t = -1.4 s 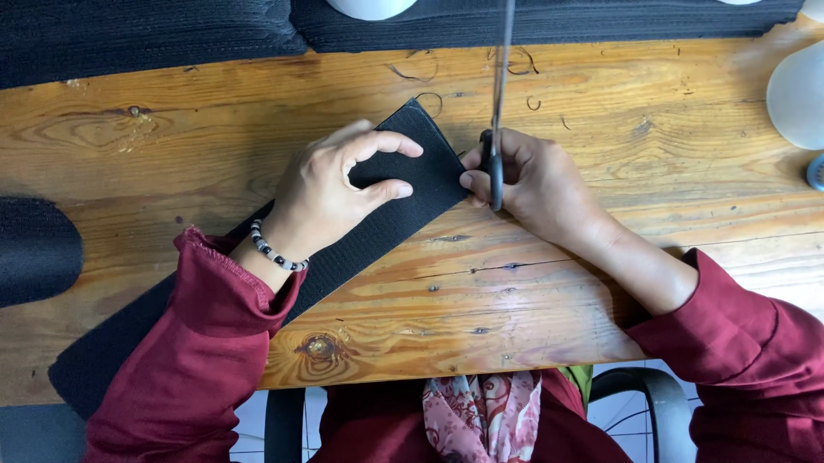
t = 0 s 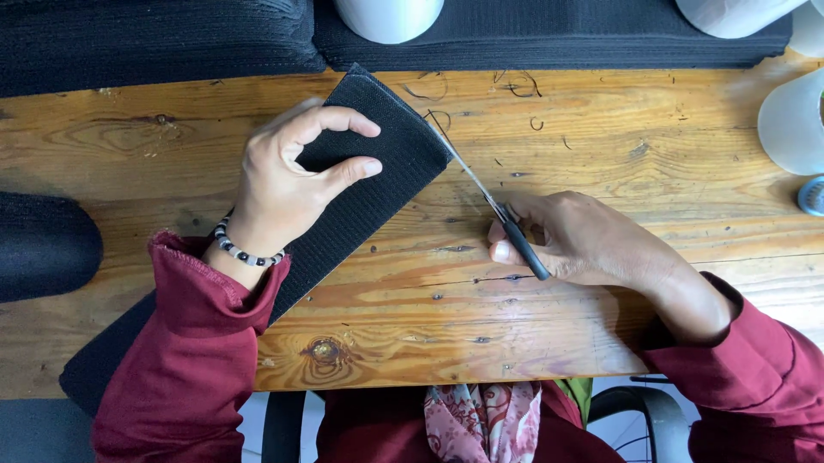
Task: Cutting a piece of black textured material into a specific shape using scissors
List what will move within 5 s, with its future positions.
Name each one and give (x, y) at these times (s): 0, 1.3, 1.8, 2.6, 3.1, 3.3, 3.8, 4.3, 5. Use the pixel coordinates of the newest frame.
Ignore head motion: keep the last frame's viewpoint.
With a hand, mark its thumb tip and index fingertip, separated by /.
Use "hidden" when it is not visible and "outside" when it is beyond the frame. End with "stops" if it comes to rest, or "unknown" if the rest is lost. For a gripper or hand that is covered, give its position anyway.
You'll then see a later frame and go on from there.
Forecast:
left hand: (379, 159)/(368, 133) (387, 159)/(382, 139) (386, 159)/(380, 139) (386, 159)/(380, 138) (384, 158)/(379, 138) (386, 158)/(379, 139) (389, 163)/(385, 144) (389, 162)/(385, 143) (394, 169)/(391, 148)
right hand: (498, 247)/(502, 244) (497, 243)/(516, 246) (493, 254)/(505, 257) (499, 254)/(508, 252) (493, 255)/(511, 248) (493, 254)/(514, 247) (497, 254)/(520, 246) (500, 261)/(511, 255) (499, 258)/(515, 256)

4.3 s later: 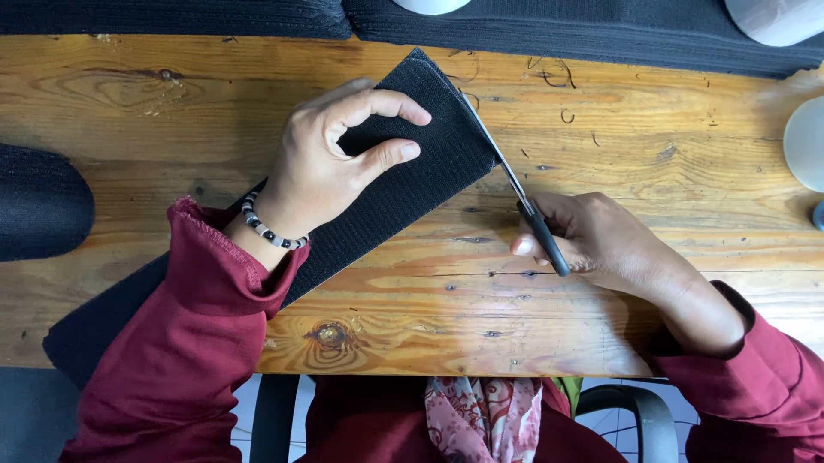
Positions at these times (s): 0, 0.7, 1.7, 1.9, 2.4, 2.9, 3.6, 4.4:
left hand: (421, 143)/(420, 121) (426, 151)/(426, 128) (429, 154)/(429, 132) (427, 151)/(426, 130) (430, 157)/(429, 135) (423, 145)/(426, 133) (429, 153)/(432, 142) (434, 155)/(434, 146)
right hand: (517, 256)/(528, 251) (518, 252)/(533, 252) (509, 258)/(542, 231) (509, 258)/(548, 233) (506, 257)/(535, 229) (507, 252)/(553, 234) (503, 261)/(547, 231) (505, 264)/(543, 228)

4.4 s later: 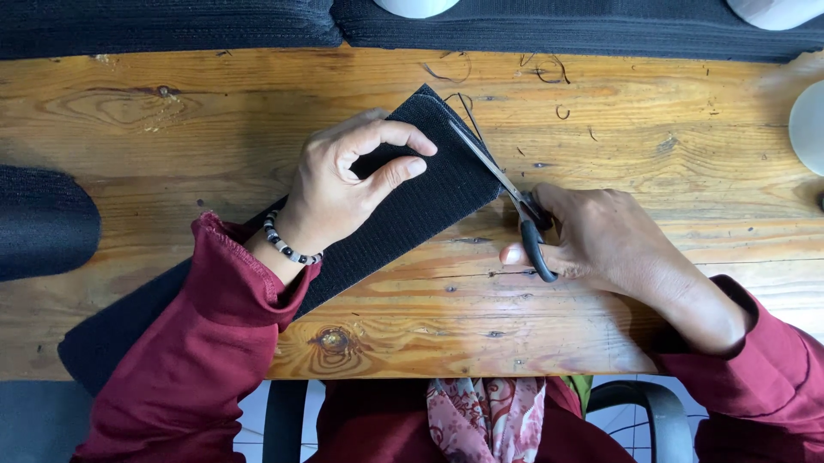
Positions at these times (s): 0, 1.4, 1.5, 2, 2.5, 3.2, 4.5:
right hand: (505, 264)/(544, 226) (503, 247)/(544, 225) (498, 249)/(541, 226) (503, 241)/(545, 223) (501, 244)/(537, 222) (503, 237)/(538, 225) (512, 263)/(546, 224)

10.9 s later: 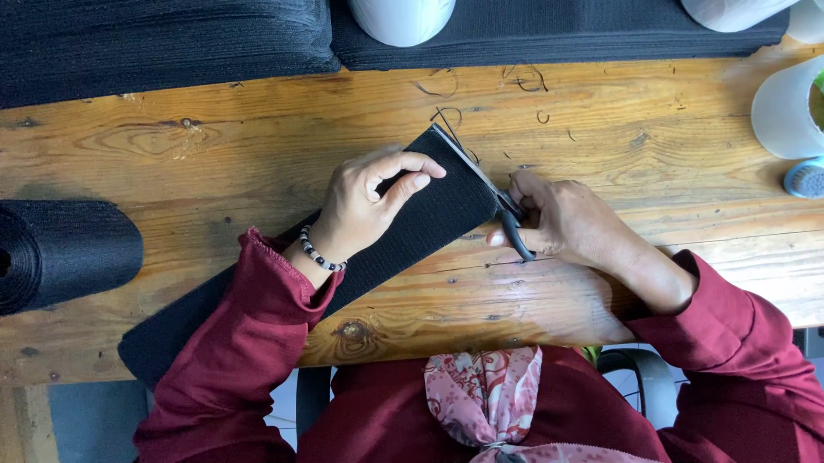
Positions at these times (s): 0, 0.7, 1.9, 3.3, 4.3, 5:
left hand: (429, 171)/(440, 172) (427, 172)/(440, 173) (431, 174)/(444, 175) (435, 180)/(448, 179) (440, 183)/(453, 182) (442, 189)/(453, 188)

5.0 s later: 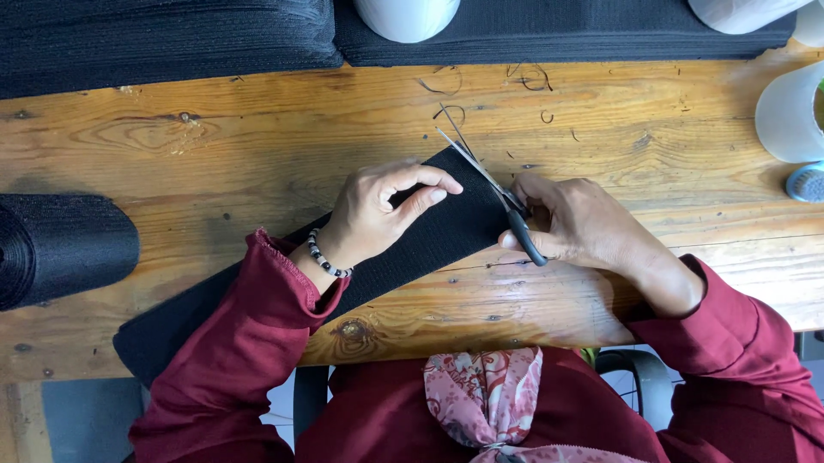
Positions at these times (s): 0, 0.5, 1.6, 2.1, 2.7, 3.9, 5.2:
left hand: (445, 188)/(457, 187) (445, 187)/(459, 187) (452, 193)/(467, 190) (426, 170)/(443, 164) (430, 169)/(447, 166) (434, 174)/(451, 173) (436, 175)/(452, 174)

